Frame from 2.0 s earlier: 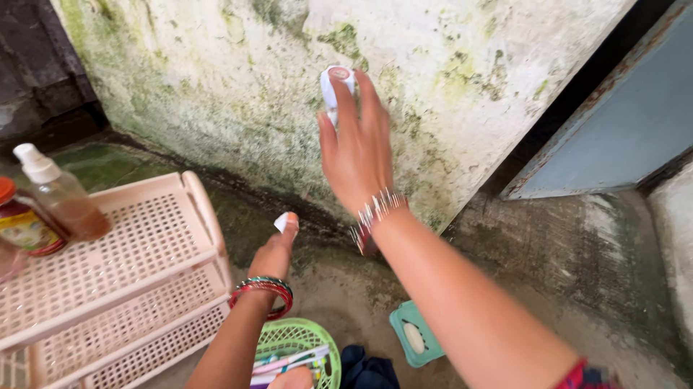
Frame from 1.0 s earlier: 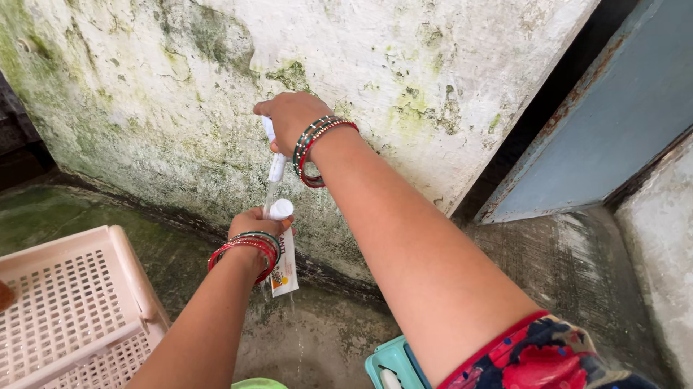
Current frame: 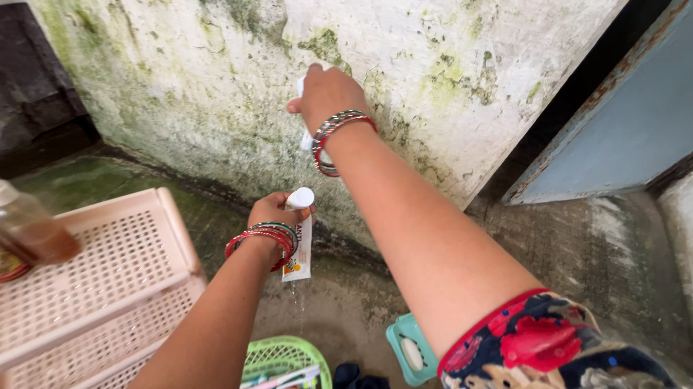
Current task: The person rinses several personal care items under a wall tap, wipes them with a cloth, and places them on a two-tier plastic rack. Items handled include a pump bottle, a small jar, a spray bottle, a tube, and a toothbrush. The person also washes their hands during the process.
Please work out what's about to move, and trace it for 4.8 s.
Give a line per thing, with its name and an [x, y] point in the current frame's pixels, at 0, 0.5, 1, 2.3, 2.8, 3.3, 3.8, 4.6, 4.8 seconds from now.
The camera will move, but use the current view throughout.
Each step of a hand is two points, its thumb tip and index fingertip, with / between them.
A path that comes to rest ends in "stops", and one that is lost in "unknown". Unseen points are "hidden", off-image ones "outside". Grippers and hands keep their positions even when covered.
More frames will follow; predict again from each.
white toothpaste tube: [300, 236] [302, 282] [258, 351] [306, 336] [316, 359] [267, 364] [204, 376] [147, 316] [142, 327]
white tap knob: [306, 89] [329, 96] stops
left hand: [312, 208]/[305, 201] [309, 263]/[287, 236] outside/[216, 382] outside outside/[135, 381] outside outside outside/[63, 363] outside/[87, 352]
right hand: [291, 106]/[315, 84] [310, 333]/[319, 280] outside outside/[333, 367] outside/[350, 359] [301, 386]/[290, 356] outside/[228, 381] [173, 328]/[166, 319] [149, 338]/[136, 333]

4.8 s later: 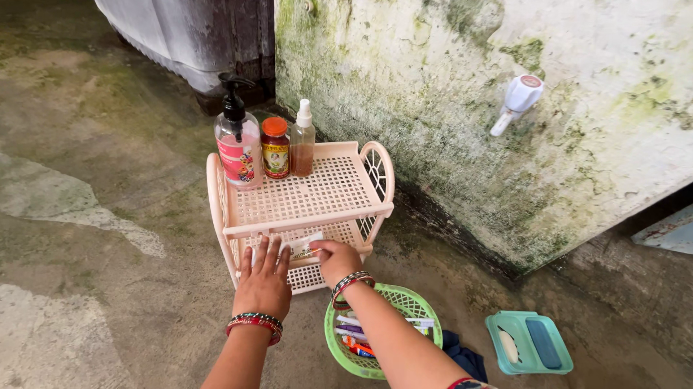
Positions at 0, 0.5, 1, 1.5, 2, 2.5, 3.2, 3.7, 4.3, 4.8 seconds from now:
white toothpaste tube: [300, 247] [290, 250] [296, 246] [273, 248] stops
peach soap bar: [389, 351] [389, 351] [389, 351] [389, 351] [389, 351] [389, 351] [387, 344] [377, 342] [396, 303] [422, 237]
left hand: [282, 281]/[284, 248] [282, 263]/[283, 258] [285, 261]/[285, 254] [340, 294]/[335, 261] [365, 349]/[364, 321] [366, 362]/[357, 336] [349, 347]/[343, 334] [353, 336]/[347, 326] [371, 287]/[384, 292] [420, 209]/[441, 214]
right hand: [321, 252]/[311, 247] [332, 258]/[315, 252] [348, 265]/[328, 239] [413, 304]/[413, 278] [463, 351]/[452, 337] [460, 363]/[452, 354] [407, 351]/[401, 341] [393, 342]/[383, 331] [404, 313]/[405, 295] [533, 88]/[546, 69]

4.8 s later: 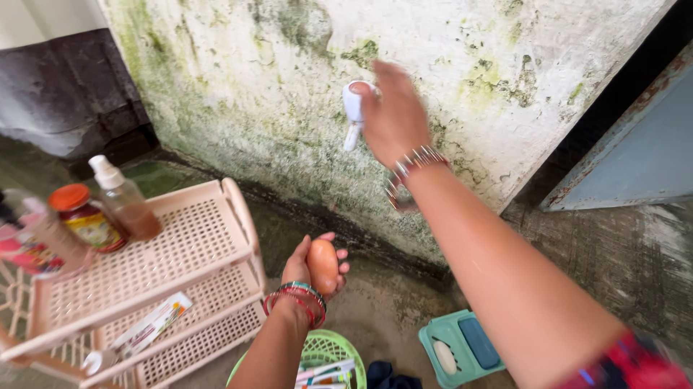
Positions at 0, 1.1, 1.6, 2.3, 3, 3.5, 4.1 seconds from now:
peach soap bar: [322, 265] hidden hidden [350, 328] [287, 340] [263, 324] hidden
white tap knob: [356, 99] [342, 94] [357, 104] stops
left hand: [307, 237]/[331, 236] [326, 205]/[329, 211] [310, 219]/[333, 222] [330, 342]/[320, 324] [233, 366]/[233, 352] [234, 338]/[237, 323] [243, 320]/[244, 317]
right hand: [361, 92]/[371, 69] [333, 103]/[330, 87] [330, 187]/[361, 150] [343, 343]/[345, 318] [278, 345]/[277, 339] [257, 321]/[254, 312] [271, 329]/[265, 320]

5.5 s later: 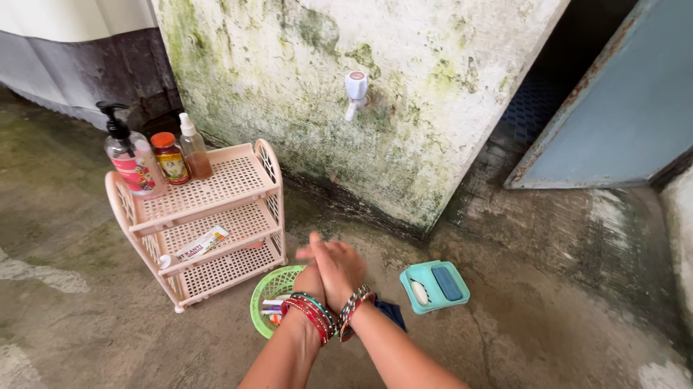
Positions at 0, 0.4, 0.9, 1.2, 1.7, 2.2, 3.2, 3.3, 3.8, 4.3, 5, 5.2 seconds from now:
orange toothbrush: hidden [319, 312] [319, 312] [319, 312] [319, 312] [319, 312] [319, 312] [319, 312] [319, 312] [319, 312] [319, 312] [328, 301]
green plastic basket: [298, 303] [298, 303] [298, 303] [298, 303] [298, 303] [298, 303] [298, 303] [298, 303] [298, 303] [298, 303] [308, 295] [329, 297]
left hand: [318, 248]/[333, 247] [321, 248]/[333, 266] [293, 247]/[292, 266] [311, 214]/[309, 226] [351, 167]/[346, 166] [351, 140]/[355, 135] [355, 99]/[355, 79] [353, 101]/[352, 75] [302, 220]/[301, 223] [309, 264]/[308, 253] [278, 318]/[264, 291] [290, 308]/[284, 284]
right hand: [318, 240]/[305, 252] [327, 240]/[328, 269] [357, 267]/[362, 270] [348, 170]/[345, 173] [350, 94]/[349, 76] [358, 102]/[337, 79] [326, 170]/[328, 165] [332, 177]/[330, 179] [342, 202]/[344, 205] [349, 232]/[344, 225] [332, 318]/[335, 313] [353, 316]/[356, 310]

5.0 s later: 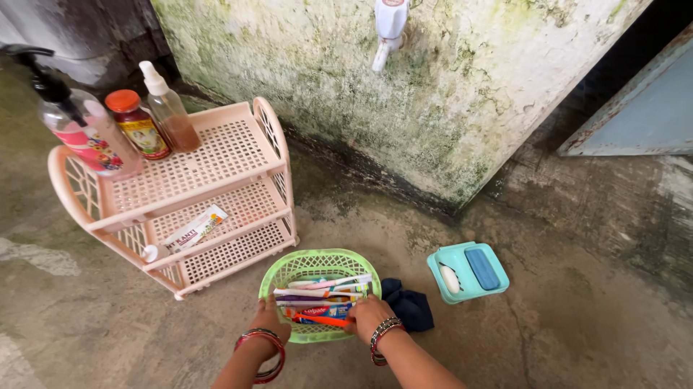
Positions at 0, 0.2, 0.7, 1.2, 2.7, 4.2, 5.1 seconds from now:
orange toothbrush: [323, 319] [345, 317] [342, 267] [360, 267] [330, 284] [349, 305] [345, 186]
white tap knob: [391, 15] [391, 15] [391, 15] [391, 15] [391, 15] [391, 15] [378, 5]
green plastic basket: [321, 295] [345, 299] stops
left hand: [285, 325]/[268, 291] [298, 315]/[291, 283] [320, 263]/[307, 249] [327, 252]/[343, 237] [305, 239]/[329, 241] [356, 266]/[350, 260] [345, 150]/[353, 152]
right hand: [349, 330]/[353, 322] [375, 326]/[378, 317] [370, 301]/[371, 288] [382, 297]/[372, 272] [338, 308]/[329, 295] [340, 304]/[338, 291] [356, 20]/outside

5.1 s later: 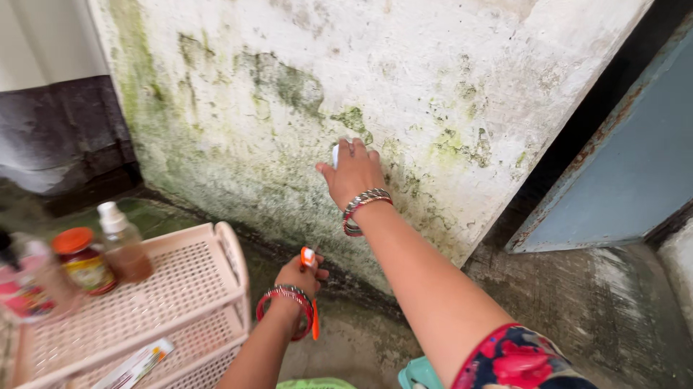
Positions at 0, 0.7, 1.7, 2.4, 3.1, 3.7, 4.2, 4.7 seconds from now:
orange toothbrush: [313, 297] [327, 269] [323, 270] [331, 289] outside outside [227, 335] [199, 329]
white tap knob: [341, 156] [337, 170] [342, 164] stops
left hand: [313, 263]/[320, 264] [328, 225]/[336, 235] [326, 250]/[329, 253] [294, 311]/[298, 309] outside outside [135, 388]/[126, 349] outside/[143, 363]
right hand: [324, 167]/[344, 143] [355, 181]/[319, 163] [334, 168]/[345, 154] [371, 326]/[357, 321] outside outside [245, 371]/[241, 358] [223, 336]/[211, 322]

